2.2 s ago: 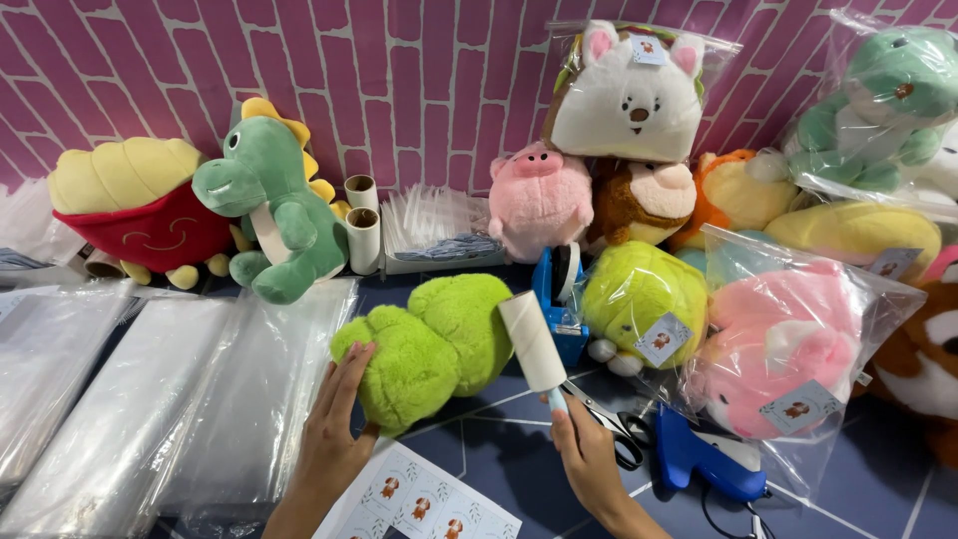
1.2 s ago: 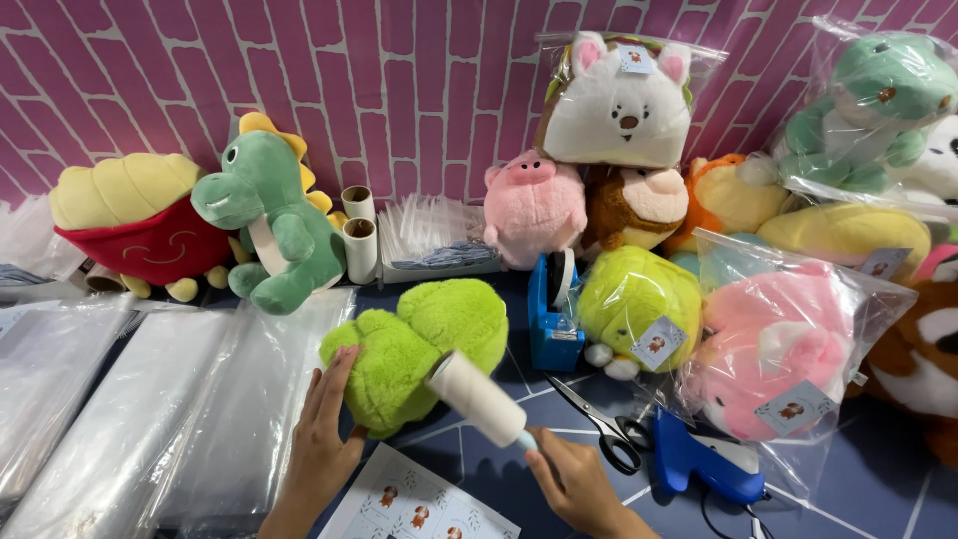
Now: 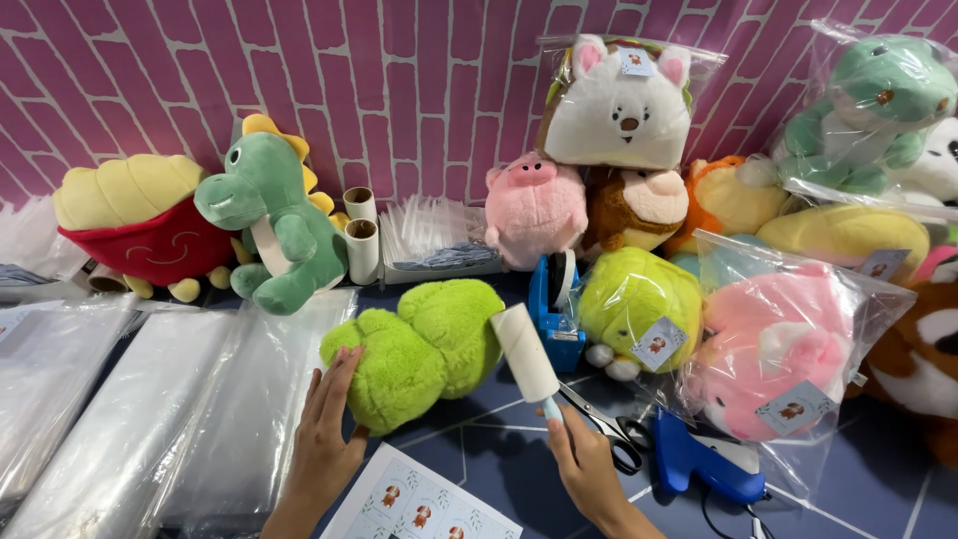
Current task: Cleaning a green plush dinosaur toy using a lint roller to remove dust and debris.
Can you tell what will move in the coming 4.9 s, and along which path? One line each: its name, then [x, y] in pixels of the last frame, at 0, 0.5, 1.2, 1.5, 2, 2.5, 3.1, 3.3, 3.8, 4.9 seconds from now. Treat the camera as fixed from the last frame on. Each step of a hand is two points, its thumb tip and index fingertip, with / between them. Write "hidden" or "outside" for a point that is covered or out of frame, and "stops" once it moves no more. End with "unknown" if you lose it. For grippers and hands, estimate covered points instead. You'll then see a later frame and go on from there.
lint roller with light blue handle: [528, 361] [494, 395] [536, 356] [518, 375] [540, 352] [527, 361] [490, 395] [533, 358] [512, 377] [527, 361]
left hand: [362, 424]/[358, 356] [360, 425]/[358, 355] [363, 424]/[359, 358] [363, 425]/[360, 356] [363, 427]/[365, 360] [366, 424]/[365, 361] [373, 426]/[371, 365] [372, 428]/[375, 367] [375, 428]/[378, 366] [378, 427]/[371, 362]
right hand: [555, 421]/[537, 413] [537, 448]/[531, 435] [559, 414]/[541, 413] [551, 433]/[540, 425] [564, 411]/[544, 406] [553, 424]/[537, 412] [533, 448]/[527, 430] [558, 420]/[540, 409] [543, 438]/[539, 423] [555, 422]/[539, 412]

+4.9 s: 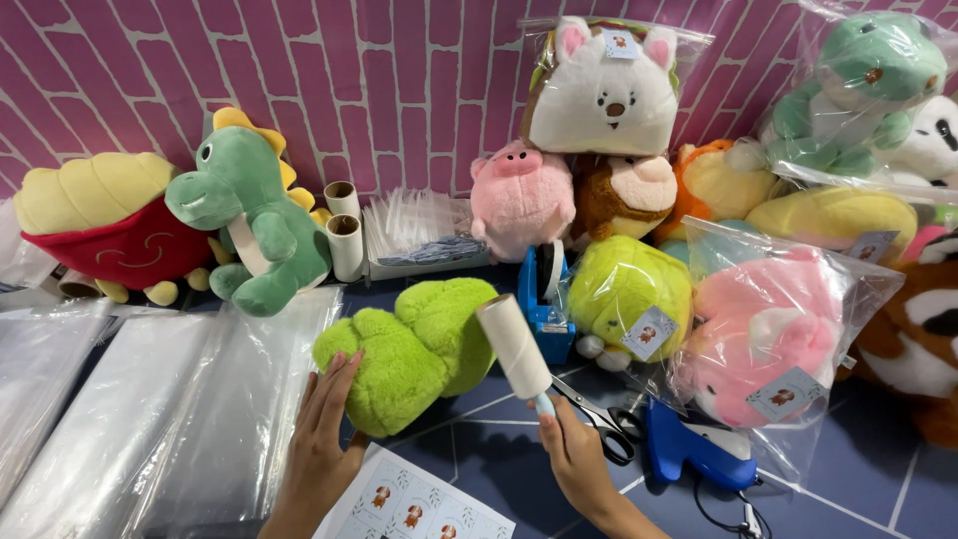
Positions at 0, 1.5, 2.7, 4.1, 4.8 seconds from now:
lint roller with light blue handle: [518, 355] [512, 362] [500, 373] [516, 361] [499, 383]
left hand: [367, 427]/[356, 363] [365, 430]/[362, 368] [365, 427]/[359, 366] [367, 425]/[374, 379] [368, 421]/[375, 384]
right hand: [547, 416]/[531, 406] [544, 422]/[528, 407] [534, 430]/[526, 420] [541, 424]/[537, 409] [537, 440]/[533, 423]

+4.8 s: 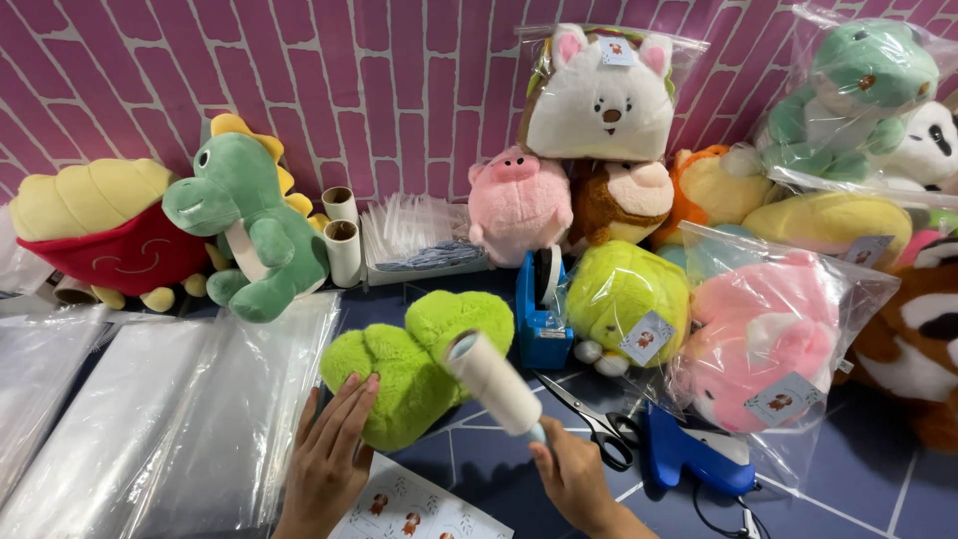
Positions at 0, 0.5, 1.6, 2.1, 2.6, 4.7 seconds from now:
lint roller with light blue handle: [498, 389] [521, 363] [488, 391] [485, 390] [477, 399] [540, 347]
left hand: [366, 428]/[374, 391] [373, 441]/[359, 381] [377, 443]/[359, 377] [379, 443]/[358, 375] [373, 440]/[353, 370] [383, 425]/[378, 386]
right hand: [537, 446]/[532, 429] [549, 427]/[542, 404] [529, 445]/[525, 425] [528, 443]/[521, 425] [522, 445]/[516, 428] [558, 400]/[541, 393]

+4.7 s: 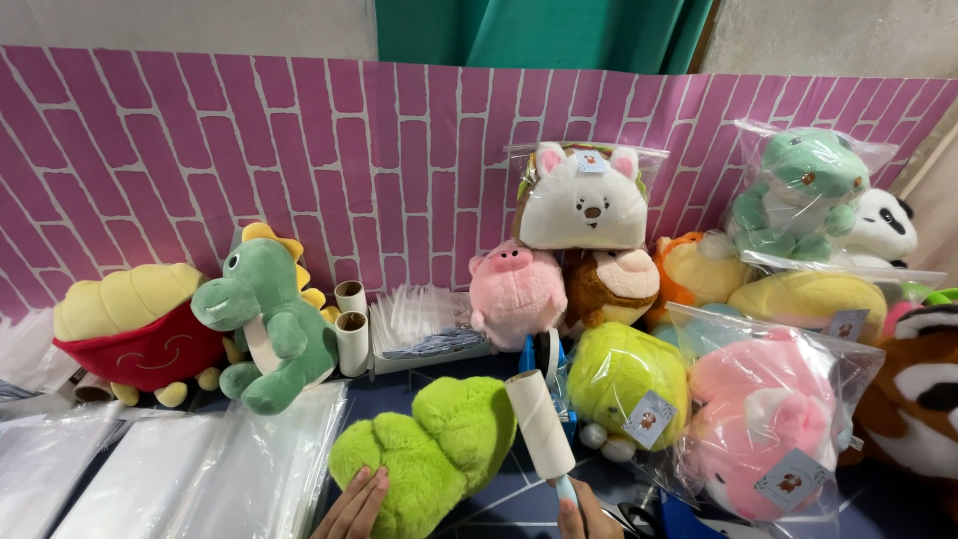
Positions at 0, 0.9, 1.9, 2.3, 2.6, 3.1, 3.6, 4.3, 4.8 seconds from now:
fluffy lime green plush dinosaur: [425, 454] [419, 460] [411, 468] [415, 460] [417, 458] [417, 459] [417, 456] [421, 453] [428, 455]
lint roller with light blue handle: [543, 434] [490, 494] [515, 450] [519, 452] outside [490, 485] [466, 529] [465, 535] [475, 523]
left hand: [387, 523]/[383, 481] outside/[375, 488] outside/[389, 490] outside/[390, 485] outside/[387, 485] outside/[388, 484] outside/[384, 481] outside/[378, 474] outside/[382, 479]
right hand: [565, 492]/[548, 485] outside/[521, 524] [549, 516]/[536, 495] [549, 525]/[539, 501] outside outside/[526, 525] outside outside outside

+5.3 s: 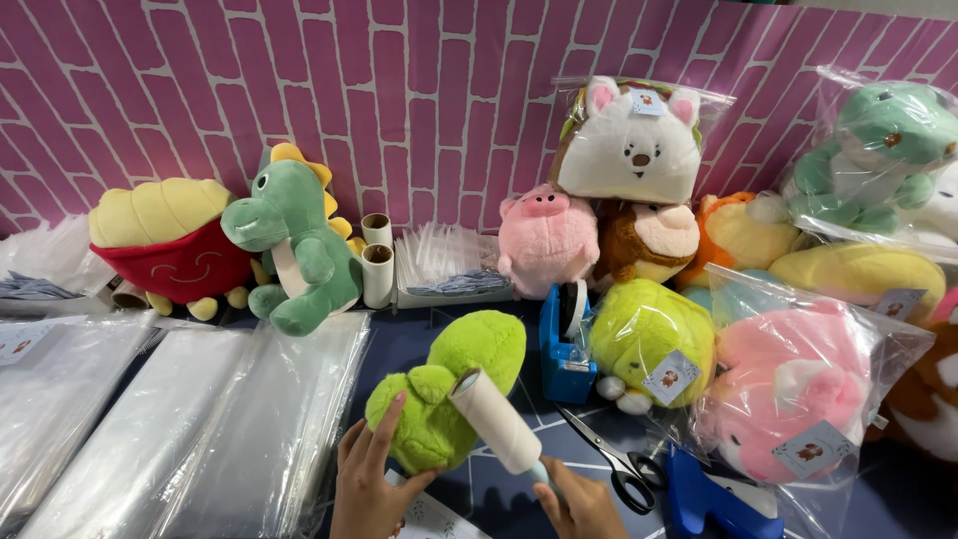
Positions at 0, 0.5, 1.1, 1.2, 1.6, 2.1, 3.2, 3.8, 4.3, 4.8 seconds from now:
fluffy lime green plush dinosaur: [446, 386] [439, 382] [435, 379] [434, 379] [431, 380] [432, 381] [422, 398] [419, 401] [428, 404] [449, 403]
lint roller with light blue handle: [500, 427] [474, 467] [473, 469] [487, 452] [507, 421] [535, 409] [543, 379] [510, 408] [538, 383] [520, 408]
left hand: [442, 469]/[399, 398] [438, 465]/[384, 388] [426, 463]/[376, 383] [430, 456]/[377, 382] [423, 449]/[375, 382] [414, 459]/[413, 418] [364, 444]/[353, 401] [368, 455]/[358, 413] [378, 470]/[372, 421] [388, 468]/[410, 438]
right hand: [541, 486]/[536, 466] [530, 499]/[523, 484] [523, 503]/[519, 482] [537, 494]/[533, 470] [547, 474]/[542, 455] [564, 468]/[552, 453] [566, 446]/[550, 429] [551, 466]/[545, 445] [563, 450]/[557, 430] [557, 466]/[551, 440]

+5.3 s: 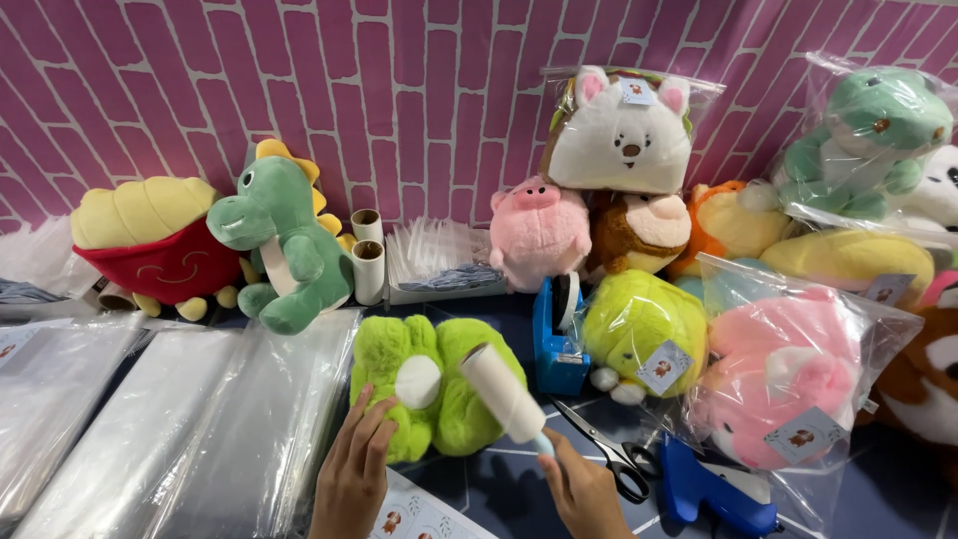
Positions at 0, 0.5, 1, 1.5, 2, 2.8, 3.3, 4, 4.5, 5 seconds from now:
fluffy lime green plush dinosaur: [434, 386] [447, 388] [442, 387] [454, 394] [455, 407] [435, 384] [433, 386] [425, 387] stops
lint roller with light blue handle: [507, 400] [528, 389] [512, 409] [509, 403] [487, 444] [470, 464] [499, 411] [478, 453] [499, 413] [493, 419]
left hand: [377, 435]/[395, 427] [384, 449]/[412, 437] [424, 466]/[402, 429] [432, 466]/[430, 443] [408, 448]/[388, 401] [421, 463]/[399, 424] [462, 479]/[444, 435] [448, 475]/[424, 443] [449, 476]/[420, 465] [443, 474]/[417, 465]
right hand: [548, 459]/[543, 433] [558, 456]/[551, 434] [545, 471]/[539, 455] [546, 464]/[539, 449] [535, 487]/[526, 468] [528, 490]/[524, 468] [535, 473]/[530, 451] [527, 495]/[518, 473] [536, 476]/[534, 451] [538, 473]/[536, 449]

